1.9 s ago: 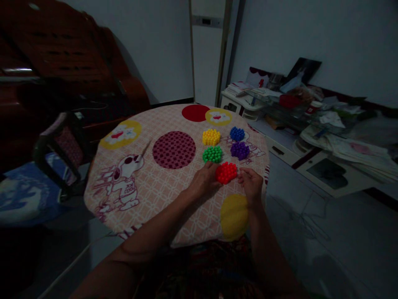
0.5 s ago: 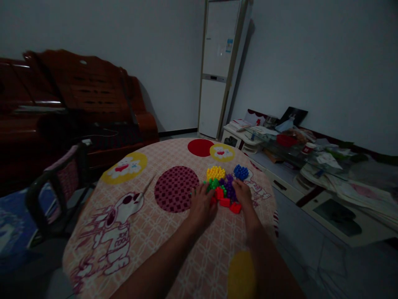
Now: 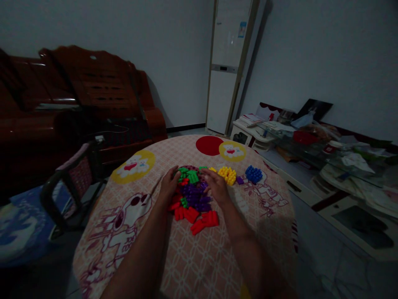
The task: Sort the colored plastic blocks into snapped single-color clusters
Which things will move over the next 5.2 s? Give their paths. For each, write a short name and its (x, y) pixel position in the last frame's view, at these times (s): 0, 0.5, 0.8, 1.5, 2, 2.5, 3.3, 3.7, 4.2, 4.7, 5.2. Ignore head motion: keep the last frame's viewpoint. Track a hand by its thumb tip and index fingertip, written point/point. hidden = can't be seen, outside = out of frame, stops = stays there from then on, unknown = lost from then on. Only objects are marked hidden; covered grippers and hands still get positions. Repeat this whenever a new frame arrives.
bunch of red blocks: (193, 217) (193, 218) (193, 218) (196, 225) (182, 197) (182, 216) (177, 217) (185, 226) (185, 226) hidden hidden
bunch of green blocks: (189, 175) (192, 176) (188, 172) (179, 171) (179, 171) (186, 171) (188, 204) (189, 212) (189, 212) hidden hidden
bunch of purple blocks: (197, 196) (196, 197) (196, 197) (195, 208) (166, 204) (182, 197) (172, 203) (176, 205) hidden hidden hidden
bunch of yellow blocks: (226, 175) (226, 175) (203, 178) (200, 182) (196, 178) (195, 186) (197, 197) (195, 198) (195, 198) hidden hidden
bunch of blue blocks: (253, 174) (245, 173) (212, 176) (202, 184) (199, 176) (202, 181) (204, 191) (203, 190) (203, 190) hidden hidden
blue plastic block: hidden hidden hidden hidden hidden hidden hidden hidden (210, 182) (225, 175) (249, 173)
left hand: (180, 172)/(179, 166) (184, 176)/(180, 169) (185, 174)/(183, 169) (206, 182)/(205, 171) (196, 205)/(202, 196) (186, 171)/(183, 168) (167, 198)/(162, 188) (186, 157)/(184, 151) (192, 168)/(193, 167) (192, 172)/(193, 170) (194, 174)/(195, 172)
right hand: (208, 176)/(204, 169) (247, 166)/(248, 165) (210, 170)/(210, 167) (220, 163)/(217, 162) (222, 166)/(220, 167) (200, 164)/(199, 161) (208, 183)/(206, 179) (221, 171)/(217, 172) (208, 186)/(206, 181) (221, 176)/(221, 174) (247, 177)/(244, 171)

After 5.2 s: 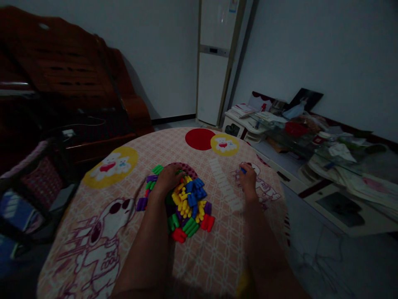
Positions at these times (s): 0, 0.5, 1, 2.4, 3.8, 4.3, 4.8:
blue plastic block: hidden hidden hidden (199, 186) (249, 171) (250, 168) (249, 172)
left hand: (184, 173)/(185, 171) (192, 176)/(193, 175) (192, 176)/(193, 174) (191, 187)/(194, 185) (191, 188)/(195, 183) (191, 186)/(197, 185) (195, 178)/(198, 173)
right hand: (240, 172)/(237, 167) (245, 173)/(244, 165) (243, 171)/(243, 161) (197, 191)/(193, 184) (251, 172)/(250, 171) (249, 169)/(249, 169) (203, 183)/(201, 180)

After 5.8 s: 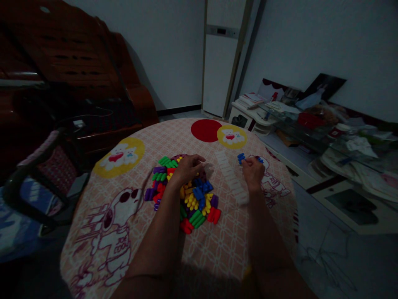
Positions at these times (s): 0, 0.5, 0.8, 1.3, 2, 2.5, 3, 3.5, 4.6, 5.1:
blue plastic block: (241, 158) (253, 161) (253, 164) (253, 164) hidden hidden hidden hidden hidden hidden
blue plastic block: hidden (208, 187) (208, 187) (210, 186) (261, 168) (260, 167) (259, 168) hidden hidden hidden
blue plastic block: hidden hidden hidden hidden hidden hidden hidden (207, 180) (226, 167) (266, 171)
left hand: (203, 166)/(205, 162) (203, 166)/(204, 164) (200, 164)/(201, 162) (199, 162)/(199, 161) (200, 163)/(200, 163) (199, 164)/(199, 163) (198, 162)/(198, 162) (194, 162)/(195, 160) (201, 176)/(205, 169) (202, 176)/(205, 169)
right hand: (243, 161)/(243, 162) (255, 165)/(256, 164) (227, 167)/(225, 167) (212, 187)/(212, 183) (269, 166)/(268, 168) (270, 164)/(264, 168) (209, 180)/(208, 176) (210, 178)/(208, 177) (228, 166)/(227, 163) (271, 169)/(269, 167)

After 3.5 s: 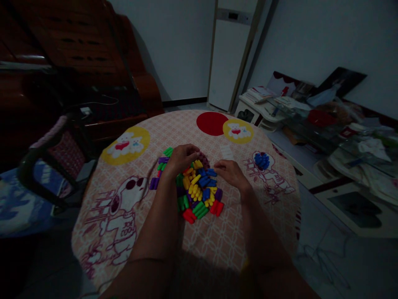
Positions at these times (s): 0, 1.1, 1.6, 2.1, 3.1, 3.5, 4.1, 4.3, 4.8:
blue plastic block: (211, 173) (231, 161) (271, 168) (264, 169) (262, 165) (260, 163) (263, 163) (263, 163) hidden
blue plastic block: hidden (207, 164) (207, 163) (208, 163) (208, 163) (208, 163) (209, 165) (214, 164) (221, 160)
left hand: (199, 154)/(200, 152) (205, 169)/(209, 162) (206, 168)/(209, 162) (207, 168)/(209, 163) (207, 167)/(209, 162) (207, 167)/(209, 162) (205, 168)/(208, 165) (211, 164)/(212, 163) (221, 162)/(217, 160)
right hand: (214, 171)/(212, 170) (232, 160)/(231, 157) (277, 166)/(274, 164) (269, 168)/(264, 171) (268, 168)/(264, 164) (264, 165)/(261, 163) (255, 158)/(253, 159) (233, 162)/(231, 162) (221, 163)/(223, 158)

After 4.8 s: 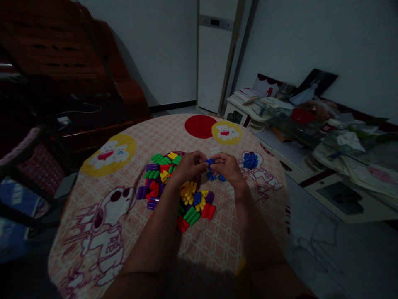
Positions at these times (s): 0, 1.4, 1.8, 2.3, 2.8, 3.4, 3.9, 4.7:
blue plastic block: (211, 176) (211, 176) (207, 175) (237, 160) (243, 160) (245, 157) hidden hidden
blue plastic block: (222, 178) (222, 178) (222, 178) (222, 178) (222, 178) (222, 178) (235, 165) (253, 163)
left hand: (209, 166)/(206, 164) (200, 162)/(200, 160) stops
right hand: (210, 166)/(212, 160) (224, 161)/(226, 162) (209, 179)/(205, 173) (237, 161)/(234, 160) (246, 158)/(243, 157) (226, 166)/(229, 169) (235, 164)/(235, 164) (261, 158)/(260, 162)

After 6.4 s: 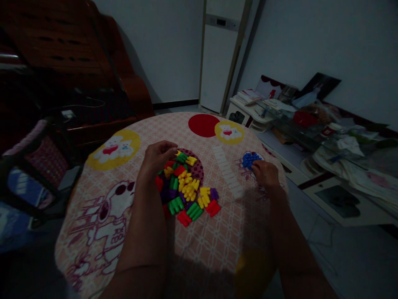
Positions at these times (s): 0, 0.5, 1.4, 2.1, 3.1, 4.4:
yellow plastic block: hidden hidden hidden (199, 168) (206, 167) (222, 156)
left hand: (178, 150)/(177, 148) (137, 141)/(138, 140) (153, 164)/(151, 164) (167, 149)/(168, 146) (184, 151)/(185, 151) (197, 175)/(203, 168)
right hand: (253, 167)/(252, 167) (232, 174)/(232, 173) (205, 172)/(201, 171) (204, 168)/(201, 165) (208, 169)/(212, 169) (224, 161)/(224, 162)

